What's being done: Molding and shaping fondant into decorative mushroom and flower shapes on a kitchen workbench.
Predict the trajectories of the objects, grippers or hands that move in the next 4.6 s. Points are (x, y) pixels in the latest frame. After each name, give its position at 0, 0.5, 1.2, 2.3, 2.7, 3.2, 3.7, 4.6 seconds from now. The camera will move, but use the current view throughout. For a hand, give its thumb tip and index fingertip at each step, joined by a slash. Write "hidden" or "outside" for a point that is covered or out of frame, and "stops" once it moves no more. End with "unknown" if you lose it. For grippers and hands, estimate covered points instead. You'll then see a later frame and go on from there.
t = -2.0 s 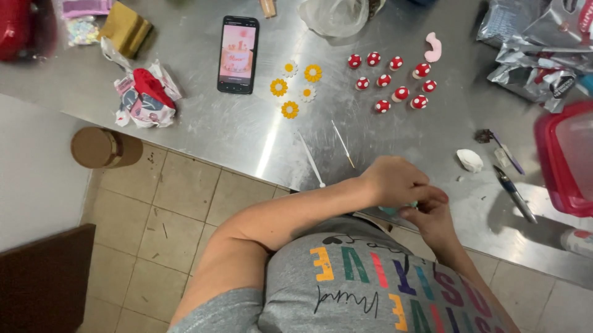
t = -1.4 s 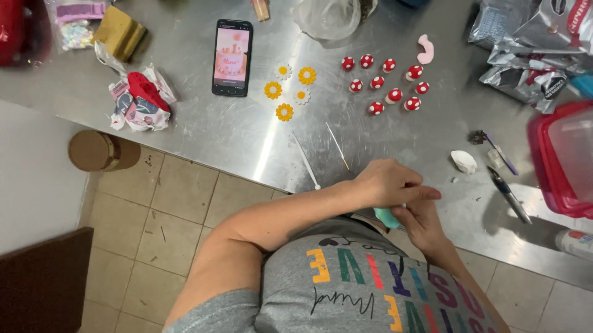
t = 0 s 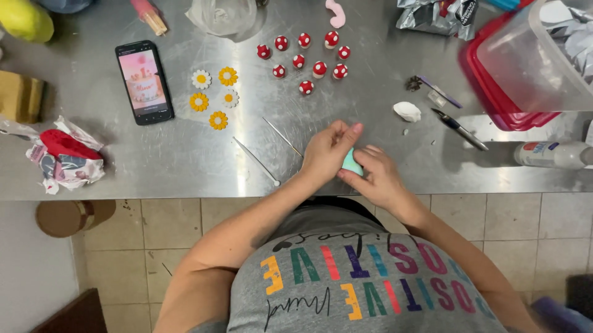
mint green fondant lump: (352, 163) (352, 169) hidden (356, 165) (357, 167) (349, 158) (351, 170) (359, 174)
left hand: (358, 127)/(350, 152) (352, 123)/(335, 149) (365, 146)/(357, 170) (369, 139)/(347, 161) (351, 126)/(343, 153) (369, 167)/(360, 144) (373, 181)/(367, 147) (362, 168)/(352, 185)
right hand: (338, 174)/(358, 173) (359, 181)/(373, 191) (363, 165)/(353, 146) (351, 170)/(363, 174) (373, 182)/(368, 191) (359, 174)/(355, 175) (351, 183)/(345, 155) (342, 192)/(348, 144)

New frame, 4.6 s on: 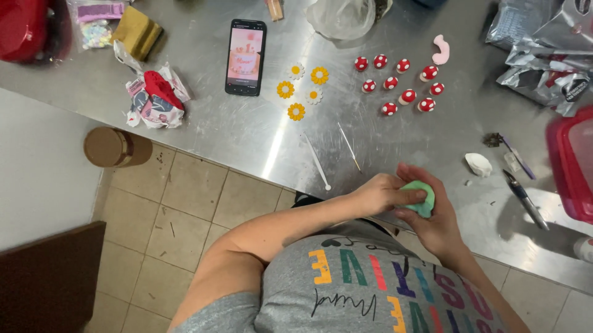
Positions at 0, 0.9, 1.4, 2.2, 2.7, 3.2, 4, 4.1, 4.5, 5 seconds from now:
mint green fondant lump: (420, 198) (427, 179) (423, 197) (414, 197) (438, 202) (416, 193) (430, 205) (439, 200) (417, 194) (439, 201)
left hand: (426, 193)/(407, 206) (409, 172)/(403, 206) (431, 206)/(412, 216) (420, 193)/(400, 212) (426, 208)/(408, 216) (423, 183)/(411, 206) (427, 202)/(404, 217) (426, 205)/(401, 219) (435, 213)/(418, 211) (441, 205)/(428, 220)
right hand: (397, 209)/(416, 166) (445, 200)/(431, 158) (457, 196)/(406, 164) (397, 230)/(420, 162) (458, 172)/(429, 179) (381, 216)/(410, 164) (461, 177)/(443, 171) (489, 174)/(470, 163) (452, 225)/(425, 147) (470, 208)/(433, 176)

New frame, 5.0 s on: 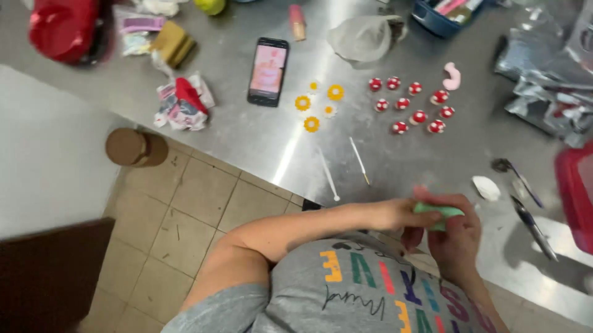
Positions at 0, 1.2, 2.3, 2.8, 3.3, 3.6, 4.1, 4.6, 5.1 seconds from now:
mint green fondant lump: (437, 215) (451, 222) (438, 211) (432, 223) (434, 220) (438, 217) (434, 226) (442, 218) (418, 216)
left hand: (439, 218)/(426, 233) (257, 0)/outside (406, 223)/(408, 211) (427, 221)/(428, 236) (429, 219)/(420, 229) (425, 219)/(403, 235) (428, 234)/(415, 240) (423, 221)/(400, 231) (407, 203)/(404, 233)
right hand: (466, 221)/(432, 190) (469, 201)/(453, 202) (437, 208)/(432, 197) (436, 226)/(417, 197) (464, 205)/(427, 212) (470, 199)/(446, 205) (444, 240)/(449, 184) (480, 209)/(439, 204) (402, 228)/(427, 186)

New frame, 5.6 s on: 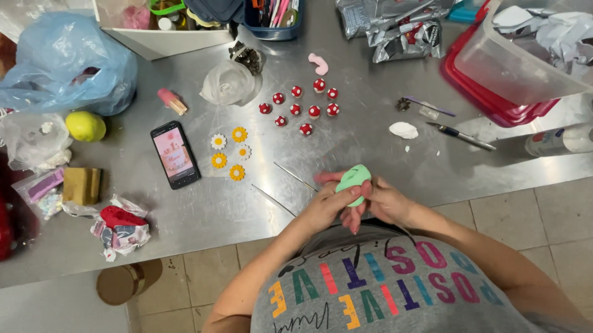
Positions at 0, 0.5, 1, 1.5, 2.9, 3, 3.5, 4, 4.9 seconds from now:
mint green fondant lump: (353, 182) (369, 170) (349, 200) (359, 186) (368, 183) (374, 173) (341, 189) (362, 190) (348, 194)
left hand: (360, 187)/(362, 217) (346, 180)/(352, 214) (372, 208)/(362, 203) (361, 192)/(356, 209) (359, 186)/(357, 220) (354, 181)/(356, 218) (359, 188)/(350, 209) (350, 186)/(352, 223) (368, 197)/(354, 206)
right hand: (363, 182)/(335, 175) (370, 162)/(362, 158) (352, 214)/(324, 171) (361, 184)/(336, 188) (383, 152)/(367, 177) (402, 137)/(387, 164) (334, 236)/(328, 158) (360, 191)/(331, 194) (340, 239)/(330, 164)

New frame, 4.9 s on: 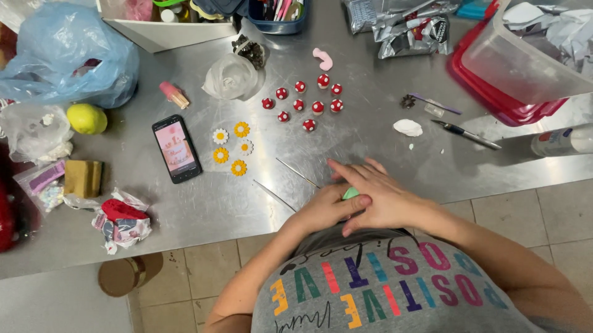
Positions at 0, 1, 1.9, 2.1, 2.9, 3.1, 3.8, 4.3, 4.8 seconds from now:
mint green fondant lump: (351, 193) (370, 179) (375, 195) (382, 194) (366, 196) (365, 197) (377, 184) (366, 193) (372, 194)
left hand: (372, 197)/(357, 206) (349, 179)/(354, 219) (378, 195)/(367, 222) (378, 200)/(364, 225) (373, 208)/(366, 224) (376, 211)/(365, 225) (354, 186)/(357, 224) (372, 203)/(367, 217) (373, 215)/(369, 218)
right hand: (342, 238)/(334, 162) (356, 195)/(356, 166) (378, 162)/(360, 194) (382, 158)/(381, 188) (382, 222)/(343, 151) (374, 200)/(323, 175) (379, 173)/(370, 156) (390, 216)/(354, 143) (357, 197)/(338, 200)

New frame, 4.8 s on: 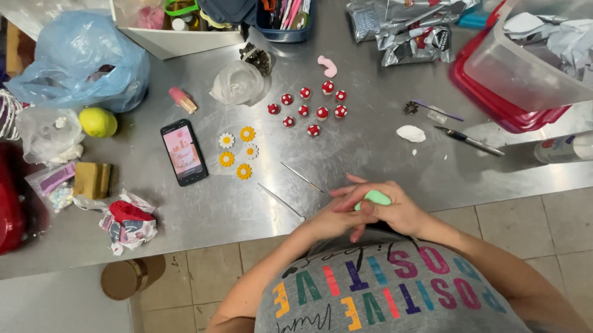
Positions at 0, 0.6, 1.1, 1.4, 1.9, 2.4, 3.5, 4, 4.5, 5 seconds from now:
mint green fondant lump: (373, 198) (383, 179) (356, 193) (362, 206) (390, 188) (359, 210) (387, 182) (363, 189) (365, 177) (354, 189)
left hand: (375, 219)/(370, 222) (375, 200)/(373, 225) (362, 189)/(364, 220) (374, 208)/(367, 231) (373, 210)/(356, 234) (373, 214)/(364, 232) (364, 194)/(372, 228) (368, 202)/(368, 220) (337, 163)/(361, 159) (353, 151)/(362, 161)
right hand: (359, 200)/(341, 203) (382, 163)/(379, 162) (372, 225)/(342, 154) (371, 184)/(329, 194) (430, 141)/(387, 162) (342, 245)/(329, 183) (425, 154)/(395, 155) (398, 177)/(367, 142) (357, 184)/(360, 168) (348, 205)/(351, 153)

